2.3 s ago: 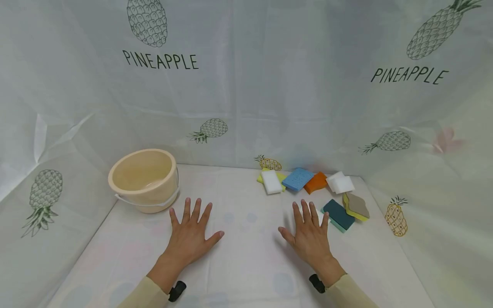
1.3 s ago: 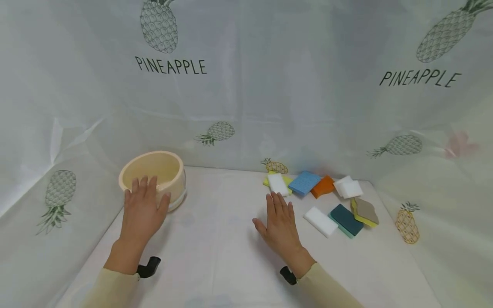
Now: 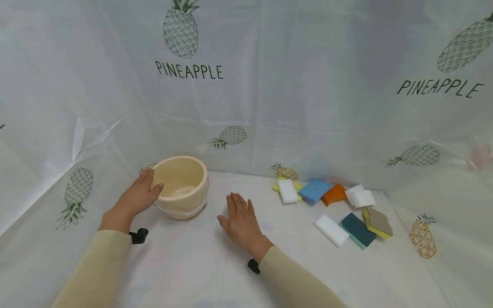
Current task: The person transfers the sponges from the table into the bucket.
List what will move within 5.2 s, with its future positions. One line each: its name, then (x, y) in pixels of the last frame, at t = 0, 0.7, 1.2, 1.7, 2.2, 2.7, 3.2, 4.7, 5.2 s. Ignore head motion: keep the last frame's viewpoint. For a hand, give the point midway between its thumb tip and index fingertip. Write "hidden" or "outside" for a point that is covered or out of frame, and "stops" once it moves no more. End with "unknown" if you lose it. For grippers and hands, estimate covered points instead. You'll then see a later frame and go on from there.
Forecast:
beige plastic bucket: (180, 187) (207, 197) (228, 210) (243, 226) (258, 237) (262, 236) stops
left hand: (154, 176) (184, 186) (207, 195) (226, 208) (241, 213) (235, 216) (234, 217) unknown
right hand: (224, 208) (246, 186) (257, 186) (269, 208) (283, 223) unknown

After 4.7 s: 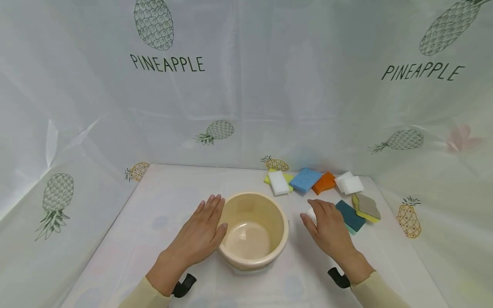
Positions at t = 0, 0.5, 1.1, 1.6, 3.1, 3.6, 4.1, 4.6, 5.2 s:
white sponge: (313, 215) (313, 215) (313, 215) (321, 216) (283, 189) (258, 210) (254, 215) (250, 218) (249, 220)
right hand: (309, 212) (332, 217) (335, 225) (334, 226) (295, 197) (267, 215) (261, 219) (258, 222) (256, 224)

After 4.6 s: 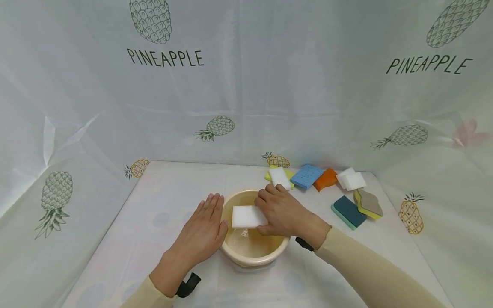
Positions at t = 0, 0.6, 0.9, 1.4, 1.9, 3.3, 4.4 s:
white sponge: (251, 216) (250, 218) (247, 220) (248, 221) (248, 234) stops
right hand: (259, 220) (257, 221) (255, 223) (256, 224) (256, 219) (287, 182) (285, 189)

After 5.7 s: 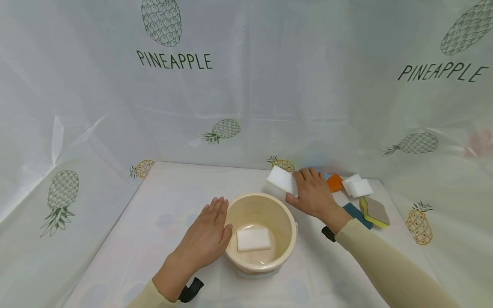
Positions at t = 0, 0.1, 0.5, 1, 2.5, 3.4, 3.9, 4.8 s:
white sponge: (283, 182) (282, 181) (269, 191) (259, 215) (254, 227) (254, 235) stops
right hand: (295, 186) (294, 185) (282, 196) (268, 218) (262, 224) (284, 200) (324, 197) (364, 228)

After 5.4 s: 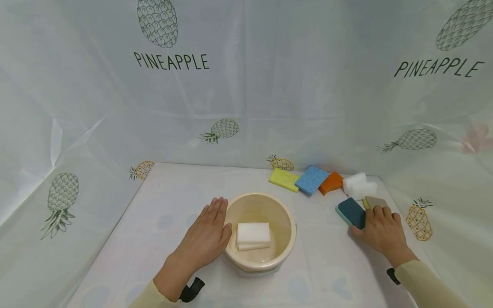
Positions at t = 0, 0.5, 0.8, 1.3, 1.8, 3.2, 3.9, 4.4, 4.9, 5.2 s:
dark green scouring sponge: (352, 214) (343, 211) (338, 210) (319, 202) (303, 189) (254, 215) (255, 217) (256, 219) (255, 229) (255, 229)
right hand: (367, 227) (357, 224) (352, 219) (333, 209) (318, 195) (262, 218) (263, 222) (262, 222) (264, 218) (276, 206)

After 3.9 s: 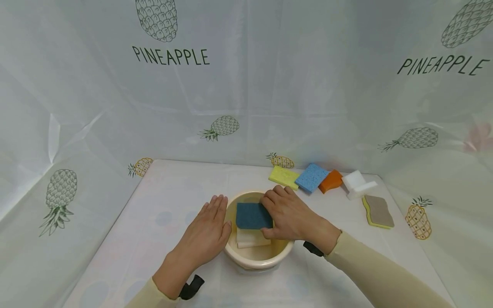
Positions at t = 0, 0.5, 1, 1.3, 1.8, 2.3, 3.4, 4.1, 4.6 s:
dark green scouring sponge: (255, 216) (257, 217) (255, 227) stops
right hand: (263, 220) (262, 221) (265, 216) (276, 204) (310, 195) (353, 198) (387, 222) (388, 224) (393, 219)

